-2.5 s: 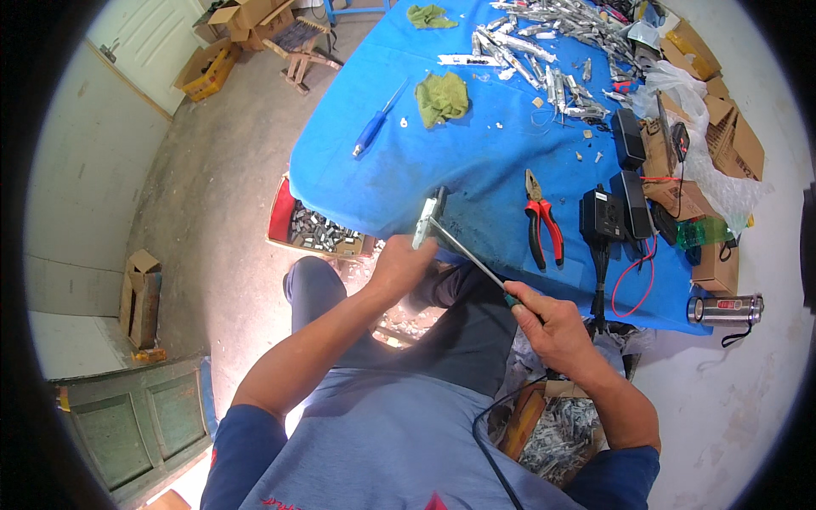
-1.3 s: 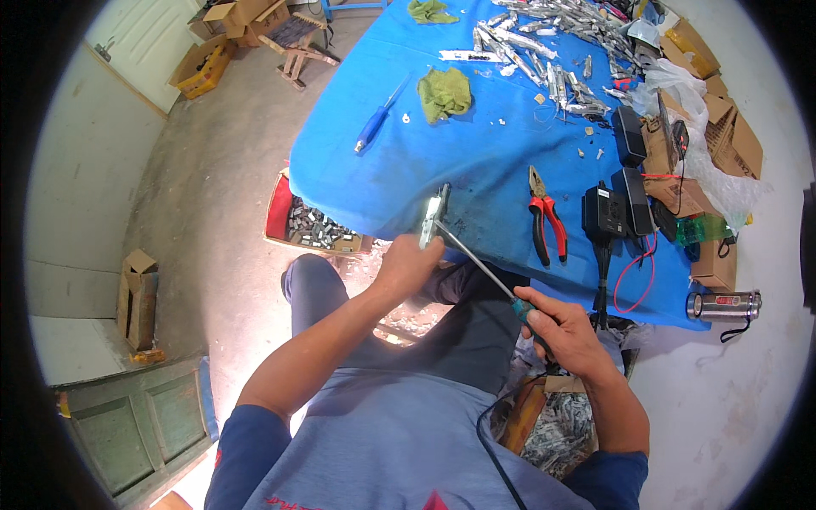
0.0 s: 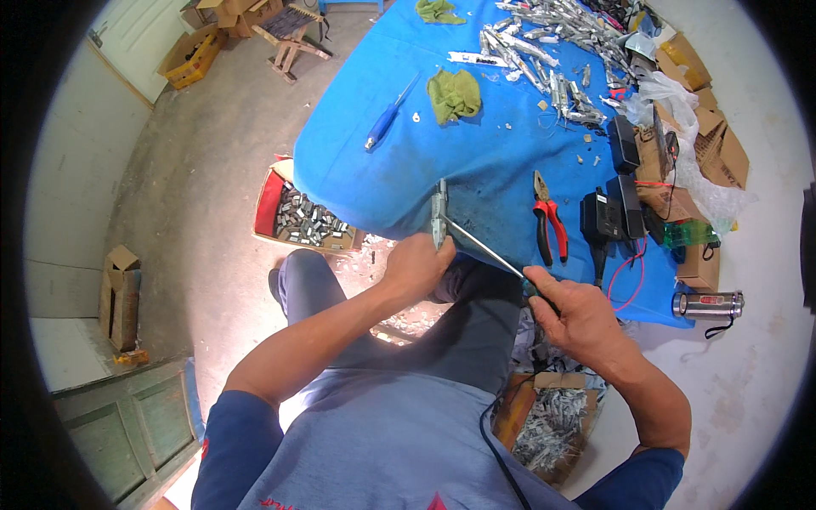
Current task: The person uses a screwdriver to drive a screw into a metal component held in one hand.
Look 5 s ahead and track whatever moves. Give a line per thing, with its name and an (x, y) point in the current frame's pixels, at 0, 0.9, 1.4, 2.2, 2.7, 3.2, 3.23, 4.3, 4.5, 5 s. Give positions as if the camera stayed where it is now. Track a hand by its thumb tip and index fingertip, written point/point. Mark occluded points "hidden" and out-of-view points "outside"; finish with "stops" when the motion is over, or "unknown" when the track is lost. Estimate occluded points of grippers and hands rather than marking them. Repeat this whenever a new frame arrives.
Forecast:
long screwdriver with teal handle: (506, 265) (508, 250) (502, 258) (496, 243) (502, 253) (501, 253) (501, 248) (495, 226) (507, 236) (510, 246)
left hand: (450, 240)/(430, 261) (449, 239)/(425, 261) (447, 237)/(427, 257) (453, 242)/(431, 261) (441, 242)/(422, 259) (437, 232)/(424, 257) (437, 232)/(424, 257) (444, 236)/(431, 256) (443, 235)/(430, 254) (434, 232)/(423, 256)
right hand: (536, 302)/(532, 273) (538, 281)/(532, 253) (531, 285)/(520, 270) (537, 279)/(529, 251) (537, 278)/(524, 264) (538, 282)/(527, 261) (540, 281)/(528, 259) (533, 248)/(516, 227) (541, 247)/(532, 243) (549, 291)/(539, 256)

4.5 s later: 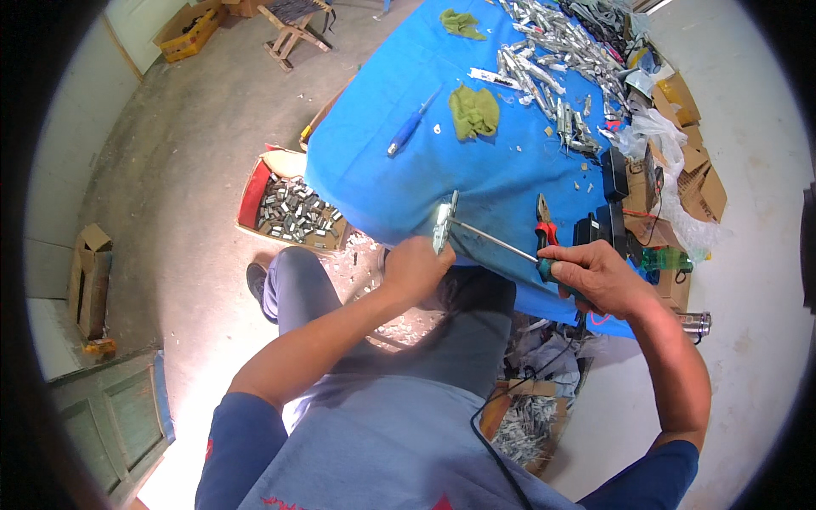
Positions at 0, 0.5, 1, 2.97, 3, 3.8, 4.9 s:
right hand: (555, 267)/(541, 262) (554, 306)/(547, 273) (548, 294)/(540, 268) (560, 283)/(548, 257) (560, 283)/(547, 257) (557, 250)/(545, 244) (557, 269)/(549, 252)

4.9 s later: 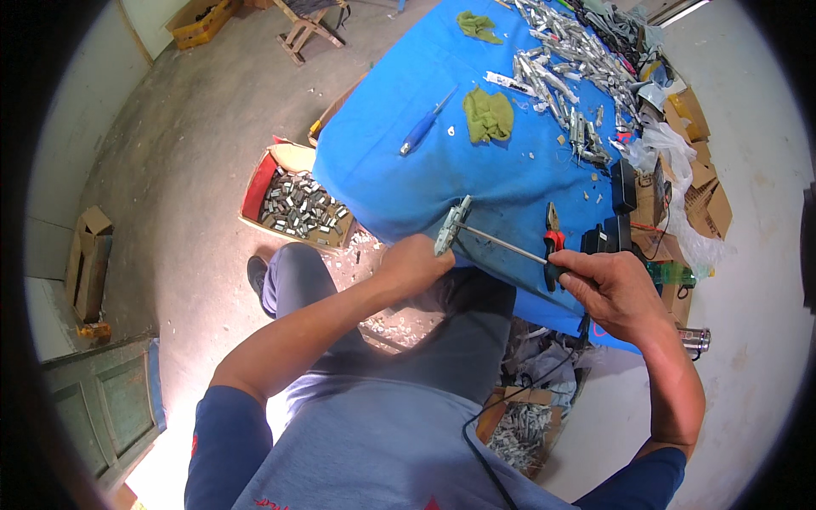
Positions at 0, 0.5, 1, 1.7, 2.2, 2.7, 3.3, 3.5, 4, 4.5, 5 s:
long screwdriver with teal handle: (529, 255) (524, 251) (536, 246) (522, 260) (522, 247) (521, 258) (521, 259) (517, 260) (511, 272) (521, 276) (521, 270)
left hand: (448, 256)/(425, 269) (444, 256)/(423, 270) (439, 255)/(421, 264) (453, 241)/(429, 262) (450, 243)/(428, 266) (448, 240)/(422, 262) (448, 240)/(425, 264) (447, 240)/(424, 265) (448, 243)/(426, 271) (455, 246)/(430, 273) (455, 246)/(429, 270)
right hand: (567, 280)/(559, 262) (560, 275)/(549, 255) (569, 278)/(558, 261) (555, 292)/(546, 268) (559, 267)/(543, 257) (556, 290)/(549, 267) (556, 286)/(544, 267) (555, 291)/(546, 268) (543, 288)/(527, 281) (558, 304)/(550, 286) (551, 300)/(547, 279)

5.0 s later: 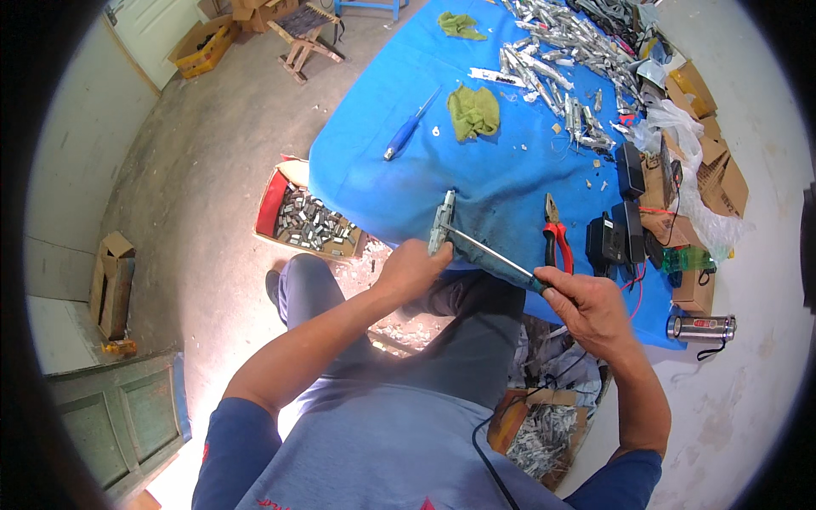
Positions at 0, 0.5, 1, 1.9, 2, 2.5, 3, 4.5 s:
long screwdriver with teal handle: (514, 265) (515, 262) (512, 264) (501, 279) (490, 288) (494, 283) (500, 276) (507, 266)
left hand: (451, 246)/(429, 273) (451, 245)/(429, 273) (451, 245)/(427, 273) (444, 241)/(417, 266) (443, 240)/(417, 261) (440, 242)/(415, 261) (445, 242)/(417, 263) (433, 255)/(410, 271)
right hand: (548, 295)/(543, 273) (550, 289)/(544, 270) (544, 295)/(540, 274) (530, 298)/(517, 290) (516, 308)/(503, 299) (515, 317)/(515, 293) (526, 319)/(522, 285) (546, 300)/(536, 273)

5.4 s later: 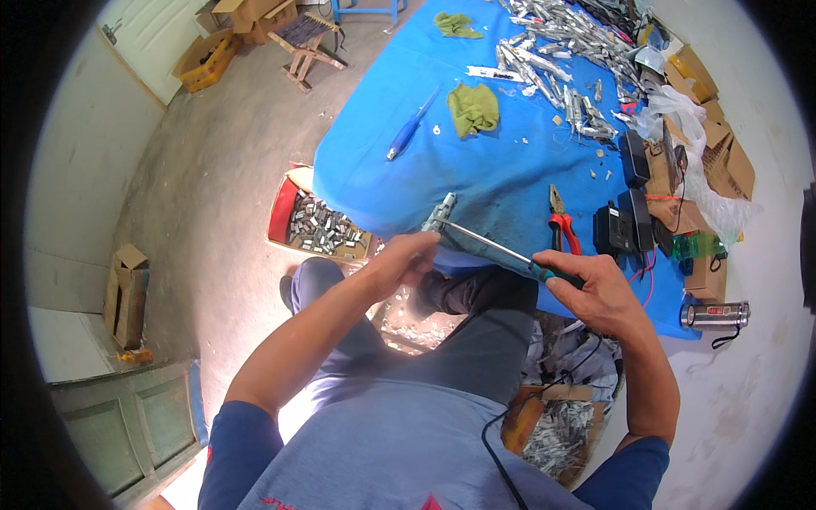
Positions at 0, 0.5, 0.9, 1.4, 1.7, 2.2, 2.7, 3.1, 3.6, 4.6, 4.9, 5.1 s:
long screwdriver with teal handle: (515, 254) (521, 252) (519, 252) (518, 245) (517, 251) (519, 256) (511, 255) (516, 267) (517, 255) (516, 267) (510, 273) (508, 271)
right hand: (555, 282)/(542, 260) (558, 281)/(546, 260) (557, 278)/(547, 258) (558, 268)/(546, 246) (556, 268)/(542, 257) (552, 281)/(544, 262) (547, 273)/(536, 265) (552, 295)/(546, 274) (549, 285)/(544, 261) (545, 297)/(540, 278) (540, 303)/(536, 281) (536, 302)/(533, 280)

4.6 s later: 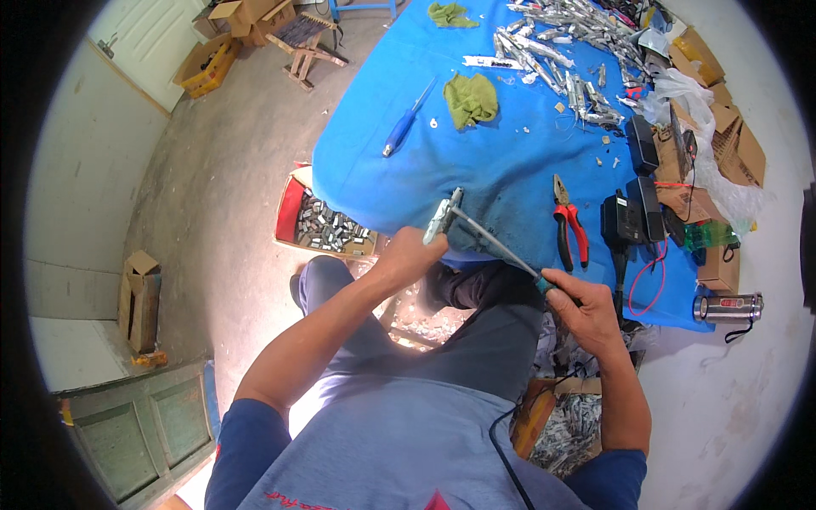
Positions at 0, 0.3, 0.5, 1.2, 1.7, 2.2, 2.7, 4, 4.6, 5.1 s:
long screwdriver with teal handle: (519, 261) (513, 269) (510, 266) (506, 267) (507, 259) (480, 290) (496, 278) (504, 253) (495, 272) (463, 291)
silver metal hinge component: (441, 217) (441, 216) (438, 214) (441, 214) (437, 213) (438, 207) (435, 210) (433, 210) (434, 208) (430, 198)
left hand: (441, 239)/(425, 261) (442, 238)/(426, 259) (444, 236)/(427, 257) (448, 234)/(426, 260) (447, 232)/(427, 261) (439, 228)/(418, 251) (441, 233)/(426, 254) (444, 231)/(420, 258) (445, 230)/(423, 257) (433, 222)/(409, 243)
right hand: (550, 293)/(545, 272) (544, 300)/(540, 276) (539, 298)/(536, 275) (536, 304)/(534, 277) (540, 288)/(531, 272) (503, 313)/(493, 301) (515, 315)/(518, 290) (533, 283)/(531, 262) (523, 288)/(509, 284) (486, 305)/(470, 298)

